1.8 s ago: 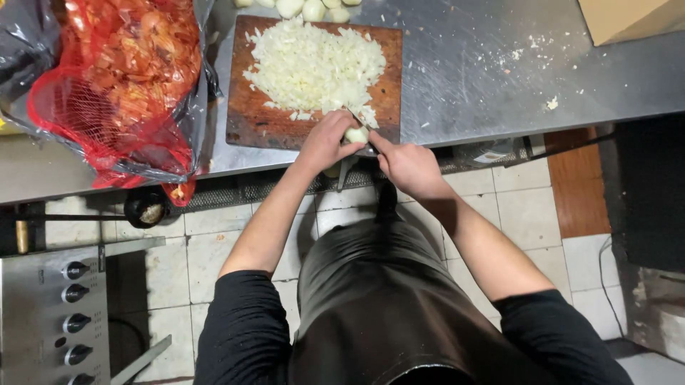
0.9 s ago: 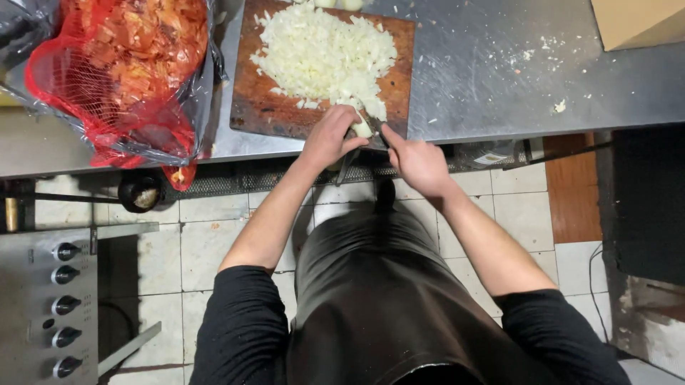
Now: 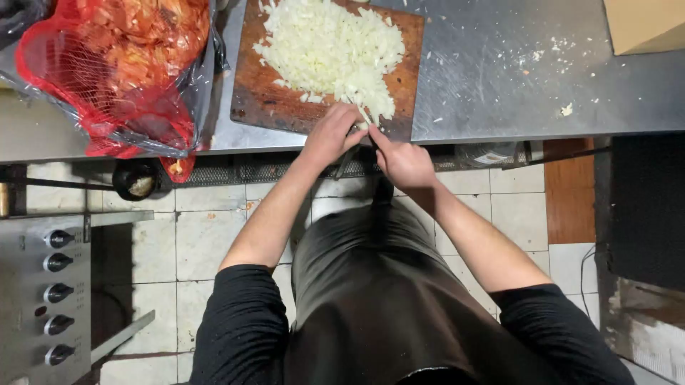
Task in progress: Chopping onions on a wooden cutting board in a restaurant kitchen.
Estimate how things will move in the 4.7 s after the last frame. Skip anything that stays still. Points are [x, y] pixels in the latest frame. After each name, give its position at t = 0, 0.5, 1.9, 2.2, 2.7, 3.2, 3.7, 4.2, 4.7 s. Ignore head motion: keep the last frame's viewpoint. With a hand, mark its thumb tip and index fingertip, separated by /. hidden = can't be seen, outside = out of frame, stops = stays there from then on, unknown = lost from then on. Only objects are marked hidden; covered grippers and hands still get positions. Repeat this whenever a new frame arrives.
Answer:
wooden cutting board: [327, 67] [327, 67] [316, 82] [315, 71] [332, 68] outside outside outside outside
wooden-handled knife: [371, 127] [372, 131] [366, 120] [395, 114] [442, 90] outside outside outside outside
large heap of chopped onion: [330, 50] [330, 50] [330, 50] [314, 47] [323, 24] outside outside outside outside
left hand: [365, 135]/[359, 122] [360, 128]/[352, 114] [248, 110]/[221, 94] [240, 90]/[211, 84] [226, 86]/[238, 82] outside outside outside outside
right hand: [380, 157]/[373, 129] [389, 151]/[377, 124] [379, 122]/[385, 114] [403, 128]/[404, 127] [451, 89]/[442, 93] outside outside outside outside

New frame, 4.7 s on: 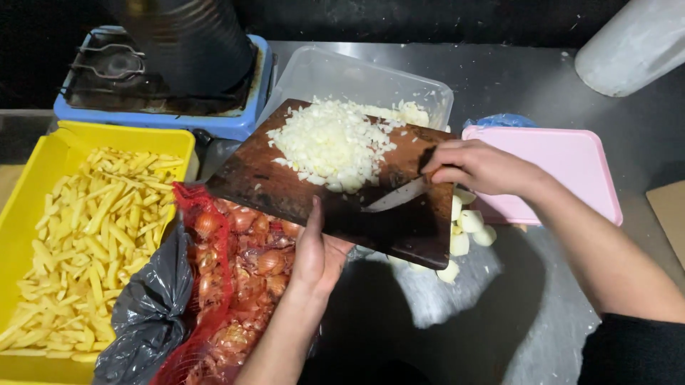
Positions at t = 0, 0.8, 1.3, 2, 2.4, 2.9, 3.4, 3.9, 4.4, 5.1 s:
wooden cutting board: [340, 180] [357, 176] [353, 193] [348, 188] [336, 198] [354, 309] [394, 326] [374, 353] stops
wooden-handled knife: [417, 187] [313, 170] [341, 126] [352, 175] [360, 142] [476, 216] [578, 378] outside outside [400, 373]
large heap of chopped onion: [332, 144] [319, 133] [328, 141] [335, 158] [335, 158] [335, 158] [335, 158] [335, 158] hidden hidden
peeled onion half: hidden hidden hidden hidden hidden hidden hidden hidden [401, 347] [379, 366]
left hand: [314, 201]/[341, 191] [368, 244]/[333, 202] [314, 228]/[370, 221] [341, 233]/[335, 208] [317, 234]/[325, 215] [358, 371]/[351, 339] outside [428, 205]/[428, 197] [418, 357]/[405, 332] [367, 368]/[375, 359]
right hand: [431, 176]/[428, 168] [318, 174]/[329, 165] [350, 134]/[359, 127] [359, 177]/[361, 168] [372, 143]/[375, 136] [482, 214]/[483, 217] [591, 380]/[576, 373] outside outside outside/[401, 366]

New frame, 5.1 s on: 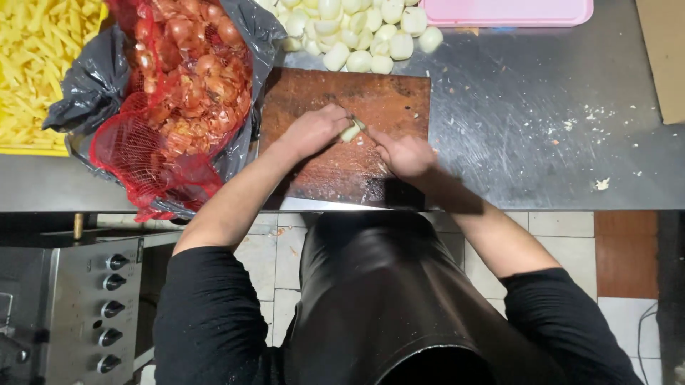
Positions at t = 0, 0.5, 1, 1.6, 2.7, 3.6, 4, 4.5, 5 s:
wooden-handled knife: [368, 132] [364, 138] [362, 133] [357, 136] [427, 153] [371, 143] [373, 145] [372, 142] [373, 148]
peeled onion half: [350, 130] [350, 129] [350, 128] [350, 126] [354, 118] [357, 139] stops
left hand: [339, 131]/[347, 125] [339, 135]/[347, 128] [338, 136]/[346, 129] [334, 138]/[342, 132] [340, 141]/[367, 108] [364, 150]/[358, 131] stops
right hand: [379, 150]/[370, 128] [378, 157]/[368, 135] [373, 157]/[362, 135] [369, 160]/[357, 137] [428, 167]/[430, 140] [379, 162]/[376, 140] [381, 164]/[374, 142] [383, 168]/[377, 148] [383, 163]/[378, 142]

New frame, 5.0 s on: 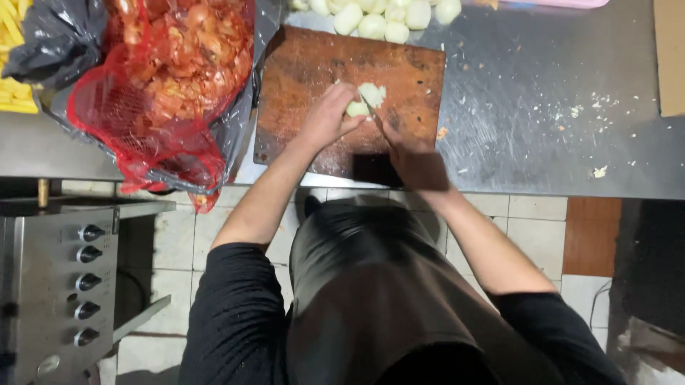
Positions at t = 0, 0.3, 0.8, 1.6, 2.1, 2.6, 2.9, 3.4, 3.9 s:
peeled onion half: [360, 105] [357, 100] [357, 104] [357, 102] [358, 101] [360, 97] [370, 88] [358, 97] [361, 92]
left hand: [362, 118]/[355, 99] [360, 117]/[353, 99] [359, 116]/[351, 100] [358, 117]/[350, 103] [355, 118]/[347, 102] [351, 116]/[345, 102] [352, 117]/[346, 104] stops
right hand: [385, 134]/[381, 110] [384, 138]/[375, 116] [386, 137]/[380, 112] [384, 140]/[374, 117] [388, 132]/[373, 108] [381, 140]/[374, 115] [376, 136]/[370, 102] [372, 141]/[366, 113] [379, 142]/[369, 113]

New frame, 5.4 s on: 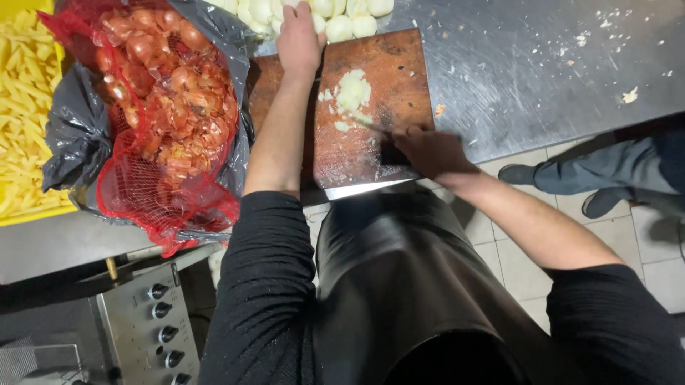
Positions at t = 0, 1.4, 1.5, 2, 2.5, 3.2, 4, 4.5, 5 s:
wooden-handled knife: [381, 130] [392, 117] [382, 103] [347, 128] [345, 134] [347, 138] [340, 143] [332, 145] [379, 116]
peeled onion half: [351, 93] [370, 85] stops
peeled onion half: hidden [324, 129] [332, 120] [332, 135] [332, 136] [333, 135] [332, 128] [328, 123] [348, 116]
left hand: [323, 39]/[304, 16] [329, 126]/[312, 118] [341, 128]/[325, 116] [324, 146]/[332, 130] [321, 147]/[329, 138] [320, 149]/[326, 138] [318, 150]/[323, 140] [319, 150]/[320, 143] [360, 134]/[348, 100]
right hand: [400, 146]/[399, 130] [403, 128]/[402, 122] [393, 113]/[399, 105] [370, 148]/[355, 122] [370, 153]/[350, 135] [376, 159]/[366, 151] [361, 164]/[346, 143] [363, 169]/[349, 150] [391, 136]/[387, 109]

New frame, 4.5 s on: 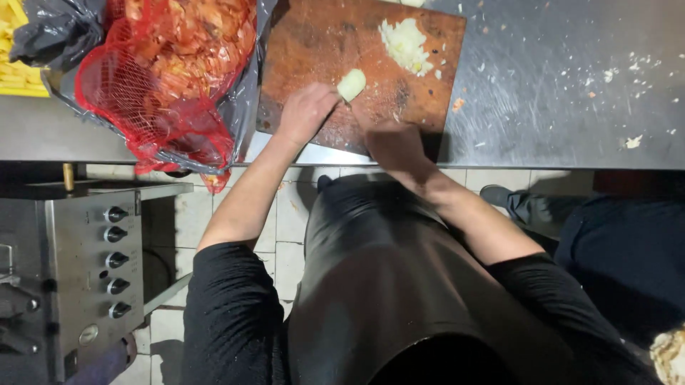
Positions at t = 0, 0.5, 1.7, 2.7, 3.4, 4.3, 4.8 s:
wooden-handled knife: [351, 109] [411, 89] [394, 96] [389, 111] [391, 114] [397, 132] [422, 120]
peeled onion half: [350, 84] [373, 82] [377, 92] [378, 90] [380, 86] [391, 78] [413, 57]
left hand: [334, 112]/[336, 105] [381, 104]/[377, 65] [380, 110]/[374, 86] [373, 105]/[368, 92] [372, 99]/[367, 92] [369, 76]/[372, 66] [335, 38]/[331, 22]
right hand: [377, 142]/[367, 118] [417, 113]/[421, 83] [401, 121]/[399, 94] [401, 135]/[395, 113] [405, 127]/[396, 101] [409, 137]/[418, 126] [435, 131]/[441, 121]

